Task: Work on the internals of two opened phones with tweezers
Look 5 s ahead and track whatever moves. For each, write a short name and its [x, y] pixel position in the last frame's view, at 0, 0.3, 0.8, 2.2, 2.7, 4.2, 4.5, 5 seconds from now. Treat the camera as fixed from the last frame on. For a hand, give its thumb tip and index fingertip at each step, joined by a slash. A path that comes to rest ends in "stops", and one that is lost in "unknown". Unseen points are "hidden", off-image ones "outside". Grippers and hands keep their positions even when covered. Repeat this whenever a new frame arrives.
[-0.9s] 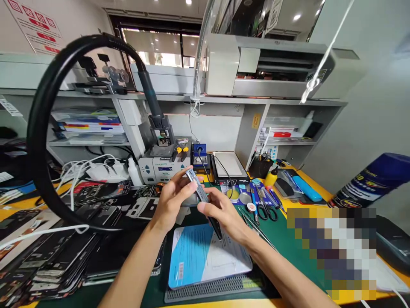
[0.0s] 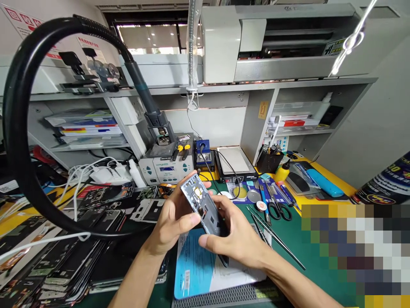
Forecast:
left hand: [196, 215]/[192, 173] [196, 213]/[192, 174] [197, 217]/[192, 173] [195, 219]/[192, 175] [197, 217]/[194, 175] [197, 218]/[199, 180] stops
right hand: [200, 242]/[203, 203] [201, 241]/[204, 203] [201, 241]/[205, 203] [201, 244]/[205, 201] [202, 242]/[205, 201] [203, 243]/[206, 199] [205, 243]/[206, 196] [206, 242]/[207, 195]

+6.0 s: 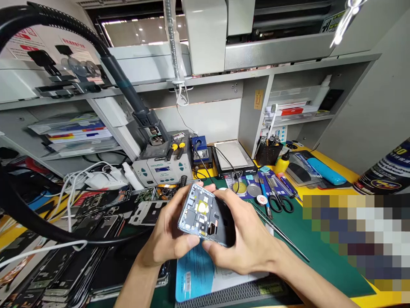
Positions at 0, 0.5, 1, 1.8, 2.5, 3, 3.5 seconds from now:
opened blue-grey phone frame: [209, 216] [209, 218] [208, 219] [215, 218] [213, 213] [216, 215] [204, 194]
left hand: [199, 241]/[200, 185] [194, 243]/[198, 186] [193, 244]/[197, 186] [202, 212]/[212, 210] [196, 209]/[204, 200] [198, 207]/[208, 197] [188, 195]/[195, 187]
right hand: [210, 242]/[207, 201] [211, 246]/[207, 196] [211, 245]/[208, 198] [217, 241]/[213, 197] [214, 239]/[211, 194] [218, 244]/[216, 193] [287, 233]/[280, 221]

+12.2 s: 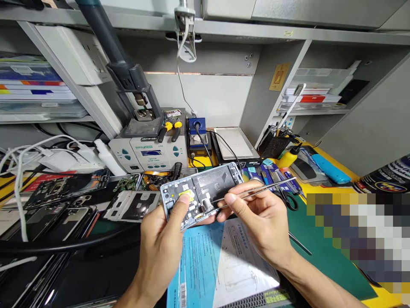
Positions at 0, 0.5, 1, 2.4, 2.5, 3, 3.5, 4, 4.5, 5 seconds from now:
perforated metal tweezers: [254, 192] [254, 192] [253, 194] [251, 184] [254, 184] [248, 194] [247, 203] [243, 213] [248, 232] [250, 238]
left hand: [192, 197]/[194, 187] [193, 197]/[194, 187] [191, 196]/[192, 188] [193, 192]/[193, 189] [192, 192]/[194, 189] [192, 192]/[197, 188] [193, 194]/[198, 193] [189, 195]/[197, 193] [190, 195]/[201, 197] [187, 196]/[196, 194]
right hand: [228, 196]/[231, 196] [227, 197]/[231, 197] [225, 202]/[227, 202] [230, 188]/[232, 189] [234, 187]/[236, 187] [221, 199]/[226, 197] [217, 208]/[220, 206] [214, 215]/[216, 211] [213, 228]/[211, 223] [210, 231]/[207, 231]

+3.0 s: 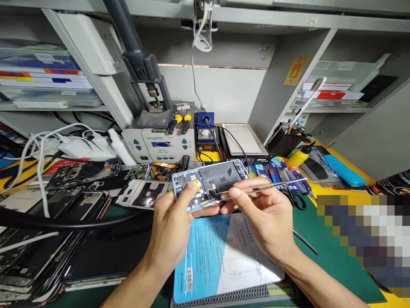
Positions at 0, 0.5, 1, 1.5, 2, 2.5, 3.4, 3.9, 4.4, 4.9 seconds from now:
opened blue-grey phone frame: [210, 183] [212, 188] [212, 189] [214, 190] [212, 191] [208, 185] [201, 179] [210, 189] [224, 222] [224, 217]
perforated metal tweezers: [259, 187] [258, 196] [253, 205] [258, 224] [260, 230] [277, 185] [322, 168] [287, 227] hidden hidden
left hand: [202, 182]/[206, 180] [203, 184]/[207, 184] [199, 185]/[206, 184] [199, 186]/[211, 188] [196, 186]/[206, 185] [199, 183]/[205, 180] [191, 179]/[196, 177] [194, 184]/[202, 186] [216, 205]/[223, 195] [214, 207]/[221, 202]
right hand: [232, 190]/[236, 189] [226, 200]/[230, 197] [223, 206]/[226, 202] [221, 218]/[221, 212] [218, 221]/[216, 220] [242, 187]/[246, 183] [294, 162]/[282, 175] [284, 235]/[313, 260] [229, 247]/[217, 191] [233, 237]/[221, 191]

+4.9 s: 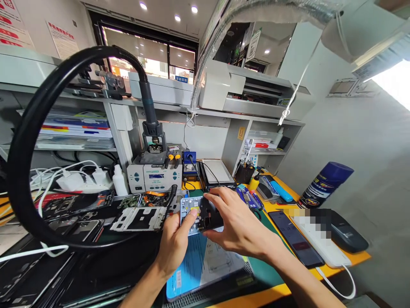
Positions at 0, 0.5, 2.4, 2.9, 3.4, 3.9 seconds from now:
opened blue-grey phone frame: [202, 214] [202, 215] [138, 220] stops
black-screen phone: [124, 264] [124, 264] [124, 264] [109, 275] [109, 274] [106, 272]
right hand: [208, 230]/[201, 198] [205, 232]/[202, 200] [152, 205]/[152, 199] [126, 267]/[125, 255] [124, 272]/[123, 261] [127, 295]/[137, 258]

